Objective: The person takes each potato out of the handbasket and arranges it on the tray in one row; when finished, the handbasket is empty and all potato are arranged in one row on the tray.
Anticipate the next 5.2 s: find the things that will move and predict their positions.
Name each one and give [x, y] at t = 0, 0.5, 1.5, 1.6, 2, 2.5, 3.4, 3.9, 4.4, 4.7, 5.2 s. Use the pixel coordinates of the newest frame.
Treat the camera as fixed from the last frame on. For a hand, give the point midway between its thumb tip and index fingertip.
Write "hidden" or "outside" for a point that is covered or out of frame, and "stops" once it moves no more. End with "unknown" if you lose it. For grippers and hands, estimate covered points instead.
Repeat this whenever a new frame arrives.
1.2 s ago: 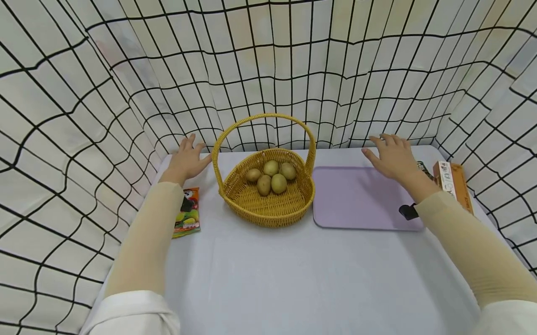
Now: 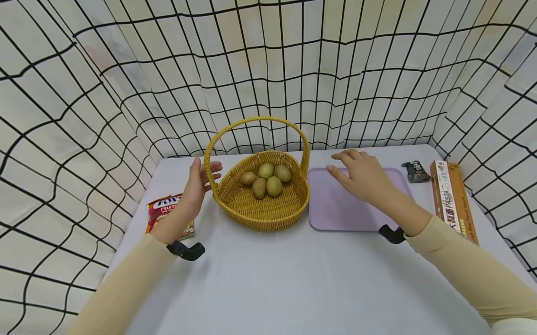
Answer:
olive-brown potato: [283, 173] [283, 173] [283, 173] [283, 173] [283, 173] hidden hidden hidden [286, 181] stops
left hand: [201, 161] [205, 174] [210, 192] [210, 192] [210, 192] [210, 191] [210, 191] [210, 191] [210, 195] stops
right hand: [319, 163] [301, 169] [270, 176] [269, 175] [261, 173] [258, 162] [262, 165] [268, 177] stops

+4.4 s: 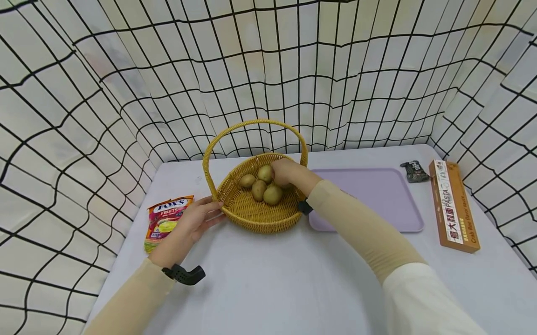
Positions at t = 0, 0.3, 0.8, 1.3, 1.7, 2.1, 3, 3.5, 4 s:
olive-brown potato: [284, 183] [285, 185] [285, 187] [285, 188] [285, 188] [282, 190] [298, 190] [315, 195] [322, 190]
right hand: [267, 178] [268, 180] [267, 182] [265, 183] [265, 184] [263, 186] [280, 182] [298, 186] [307, 184]

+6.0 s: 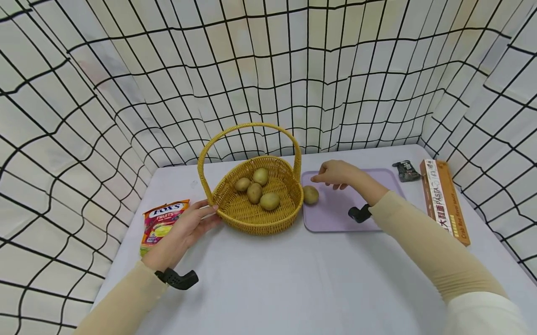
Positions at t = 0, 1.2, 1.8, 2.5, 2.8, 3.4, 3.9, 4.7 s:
right hand: [305, 179] [266, 182] [251, 183] [251, 192] [253, 195] [255, 198] [253, 197] [252, 195]

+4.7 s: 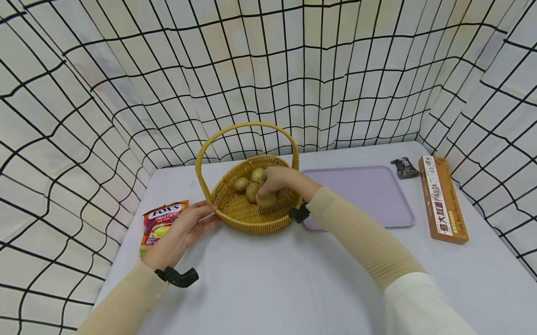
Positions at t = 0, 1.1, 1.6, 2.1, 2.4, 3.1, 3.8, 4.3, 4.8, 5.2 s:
yellow-green potato: [266, 199] [285, 191] [304, 189] [321, 183] [327, 186] [326, 191] stops
right hand: [251, 194] [271, 184] [296, 180] [310, 177] [317, 178] [316, 185] [317, 184] [322, 175] [315, 167] [300, 165]

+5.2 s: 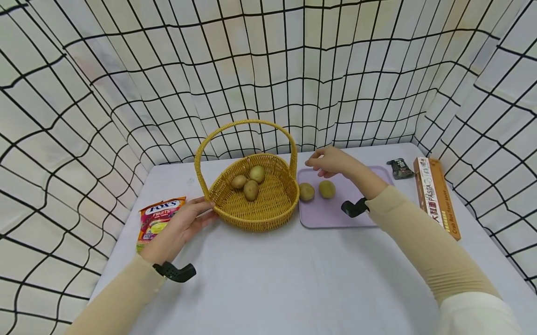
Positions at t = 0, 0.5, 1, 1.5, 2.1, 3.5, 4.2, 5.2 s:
right hand: [298, 164] [281, 169] [263, 172] [250, 171] [247, 172] [237, 186] stops

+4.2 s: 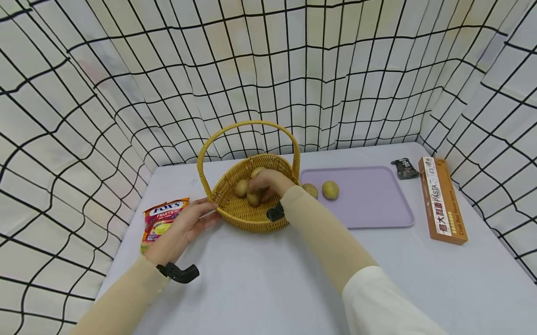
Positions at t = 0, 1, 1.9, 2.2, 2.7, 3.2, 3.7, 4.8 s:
brown potato: [253, 197] [257, 195] [268, 196] [275, 197] [293, 200] [321, 194] [342, 188] [346, 193]
right hand: [241, 189] [241, 187] [251, 188] [256, 188] [275, 190] [303, 184] [323, 180] [329, 186]

